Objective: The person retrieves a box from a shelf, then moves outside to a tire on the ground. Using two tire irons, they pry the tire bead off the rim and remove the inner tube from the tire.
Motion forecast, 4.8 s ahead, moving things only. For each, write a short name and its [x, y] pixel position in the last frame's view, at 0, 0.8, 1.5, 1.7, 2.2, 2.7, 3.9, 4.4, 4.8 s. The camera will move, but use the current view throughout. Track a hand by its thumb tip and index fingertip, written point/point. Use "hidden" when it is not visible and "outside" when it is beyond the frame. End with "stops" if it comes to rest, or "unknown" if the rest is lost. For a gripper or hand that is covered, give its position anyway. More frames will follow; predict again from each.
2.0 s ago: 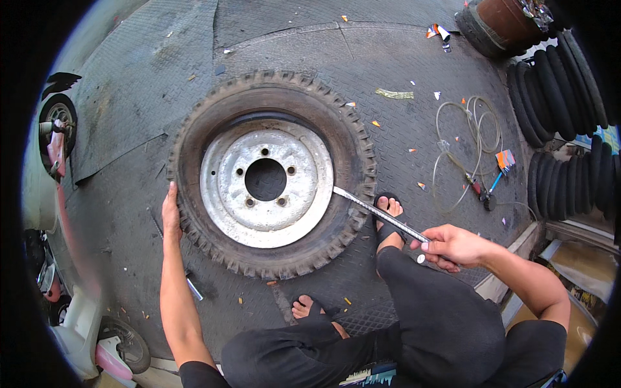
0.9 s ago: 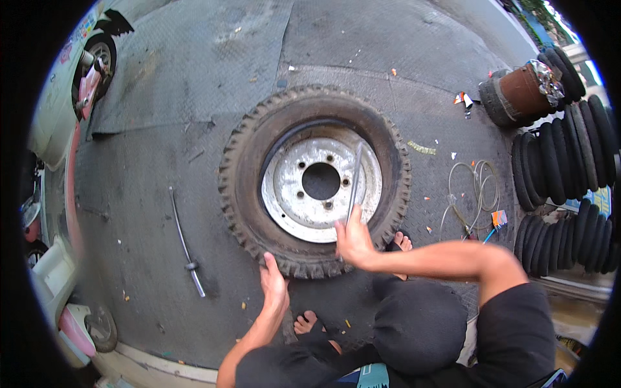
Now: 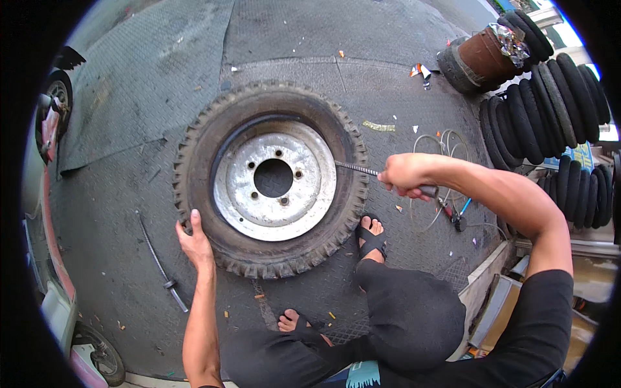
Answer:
knobby tire on a silver rim: [272, 178] [273, 179] [273, 179] [273, 178] [296, 169] [294, 169] [298, 175] [294, 170] [296, 162]
steel tire iron: [380, 175] [289, 215] [379, 236] [364, 215] [303, 192] [401, 213] [343, 200] [423, 211] [391, 244]
left hand: [195, 210]/[184, 215] [193, 209]/[177, 214] [171, 200]/[188, 193] [172, 203]/[191, 195] [313, 292]/[313, 288] [212, 187]/[195, 189] [250, 206]/[239, 184] [292, 226]/[275, 204] [285, 224]/[274, 215]
right hand: [383, 180]/[393, 193] [285, 228]/[290, 233] [385, 245]/[386, 261] [363, 216]/[369, 214] [296, 203]/[298, 207] [412, 220]/[416, 237] [336, 213]/[336, 223] [417, 229]/[423, 230] [390, 215]/[394, 208]

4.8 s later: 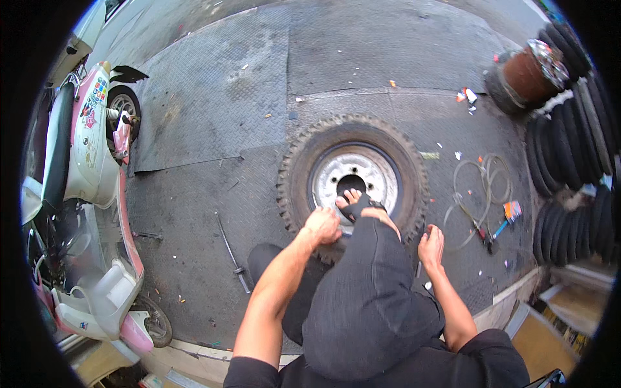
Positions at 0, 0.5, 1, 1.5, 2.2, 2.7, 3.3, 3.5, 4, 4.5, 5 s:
knobby tire on a silver rim: [351, 186] [350, 189] [348, 197] [347, 193] [348, 194] [347, 191] [346, 190] [343, 183] [339, 174] [339, 181] [339, 181]
black rubber inner tube: hidden hidden hidden [319, 219] [317, 218] [317, 218] [321, 210] [323, 208] [335, 209] [330, 190] [330, 186]
left hand: [339, 232]/[331, 225] [343, 239]/[337, 240] [343, 249]/[337, 241] [337, 249]/[334, 249] [339, 251]/[334, 248] [338, 248]/[331, 243] [340, 250]/[335, 246] [340, 245]/[336, 241] [327, 219]/[318, 210] [351, 195]/[317, 199] [357, 211]/[344, 203]
right hand: [424, 234]/[429, 228] [313, 205]/[309, 208] [298, 225]/[298, 229] [316, 210]/[325, 221] [312, 213]/[302, 211] [313, 219]/[307, 212] [318, 218]/[321, 216] [320, 216]/[324, 216] [345, 215]/[348, 205] [323, 185]/[321, 184] [339, 190]/[337, 190]

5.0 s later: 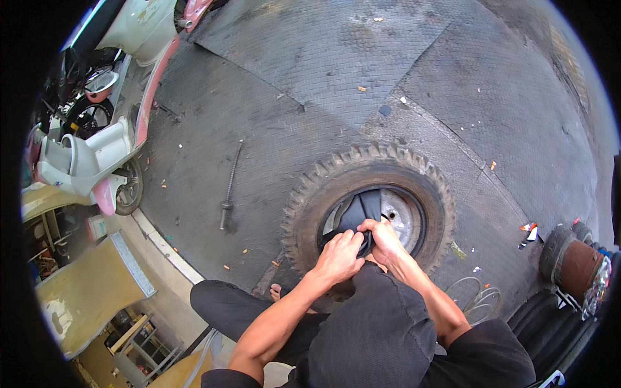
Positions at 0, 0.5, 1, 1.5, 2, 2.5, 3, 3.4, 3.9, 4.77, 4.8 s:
knobby tire on a silver rim: [370, 215] [370, 215] [367, 219] [373, 222] [372, 221] [373, 222] [370, 227] [372, 221] [381, 215] [365, 241] [365, 240]
black rubber inner tube: [359, 215] [367, 222] [359, 230] [372, 253] [376, 240] [374, 257] [390, 221] [401, 224] [373, 260] [380, 244] [382, 243]
left hand: [360, 259]/[356, 243] [349, 193]/[346, 168] [360, 189]/[380, 150] [351, 190]/[381, 152] [364, 187]/[390, 152] [360, 183]/[384, 148] [336, 213]/[336, 178] [359, 205]/[360, 199] [380, 219]/[399, 210] [308, 270]/[309, 268] [311, 278]/[313, 276]
right hand: [363, 227]/[361, 225] [377, 198]/[378, 203] [372, 195]/[373, 189] [392, 235]/[390, 230] [405, 205]/[396, 203] [407, 246]/[394, 248] [429, 194]/[415, 195] [426, 209]/[418, 213] [416, 241]/[404, 248] [373, 287]/[395, 265] [375, 283]/[394, 262]

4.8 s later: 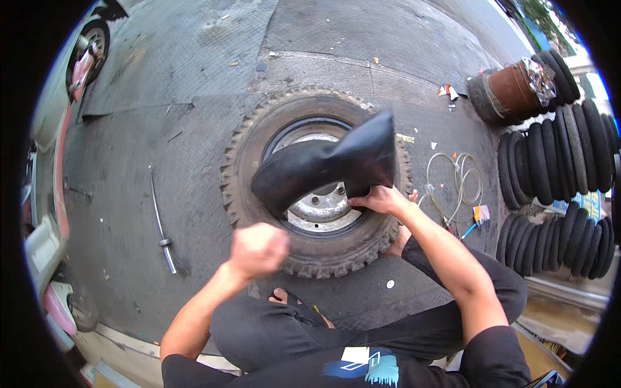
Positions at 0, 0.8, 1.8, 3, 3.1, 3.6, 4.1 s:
black rubber inner tube: [330, 162] [338, 159] [300, 132] [356, 105] [362, 103] [395, 141] [509, 152]
left hand: [286, 230]/[286, 228] [334, 223]/[332, 186] [317, 239]/[306, 231] [291, 267]/[292, 241] stops
right hand: [355, 204]/[356, 173] [356, 201]/[352, 184] [376, 142]/[381, 132] [409, 193]/[428, 170] [415, 197]/[436, 172] [442, 225]/[472, 200] [598, 153]/[610, 153]

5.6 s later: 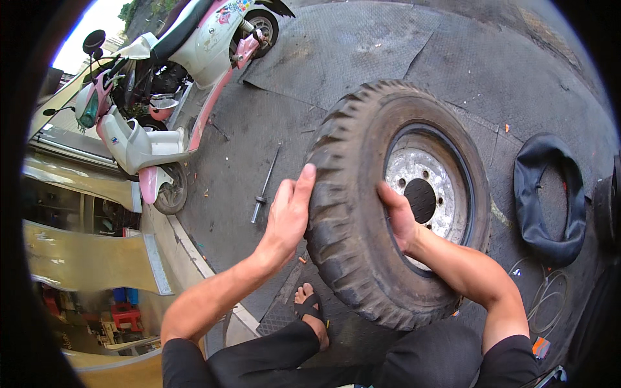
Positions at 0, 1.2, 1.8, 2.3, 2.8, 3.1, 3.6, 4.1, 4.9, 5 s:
knobby tire on a silver rim: [400, 202] [401, 208] [385, 236] [381, 233] [385, 231] [383, 242] [381, 238] [382, 242] [377, 212] [375, 213]
left hand: [301, 168]/[313, 189] [306, 105]/[331, 122] [320, 236]/[320, 218] [361, 269]/[359, 261] [352, 276]/[348, 275] [349, 294]/[343, 293] [352, 303]/[346, 300] [350, 305]/[345, 301] [325, 199]/[322, 189] [326, 165]/[319, 161]
right hand: [384, 183]/[345, 191] [350, 278]/[343, 278] [333, 289]/[362, 292] [346, 297]/[368, 285] [347, 221]/[343, 216] [338, 223]/[323, 222] [336, 204]/[320, 204] [325, 231]/[310, 238] [358, 186]/[340, 181] [355, 185]/[337, 183]

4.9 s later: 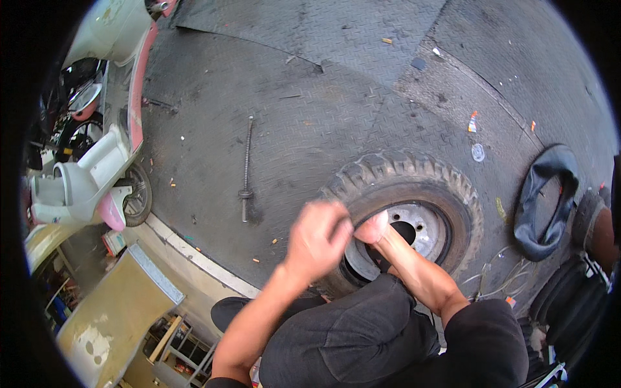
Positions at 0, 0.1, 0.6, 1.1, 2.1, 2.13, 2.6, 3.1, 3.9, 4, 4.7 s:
left hand: [347, 232]/[340, 217] [339, 182]/[324, 164] [338, 170]/[338, 173] [337, 243]/[319, 219] [356, 283]/[353, 267] [356, 283]/[353, 267] [359, 285]/[357, 268] [361, 278]/[359, 262] [381, 291]/[377, 287] [383, 290]/[379, 285] [396, 293]/[391, 285]
right hand: [371, 187]/[352, 185] [369, 185]/[347, 184] [372, 185]/[345, 182] [388, 192]/[372, 184] [347, 242]/[333, 252] [348, 241]/[334, 250] [355, 186]/[339, 186] [368, 212]/[352, 215] [351, 234]/[364, 238] [341, 255]/[360, 254] [352, 272]/[350, 286]

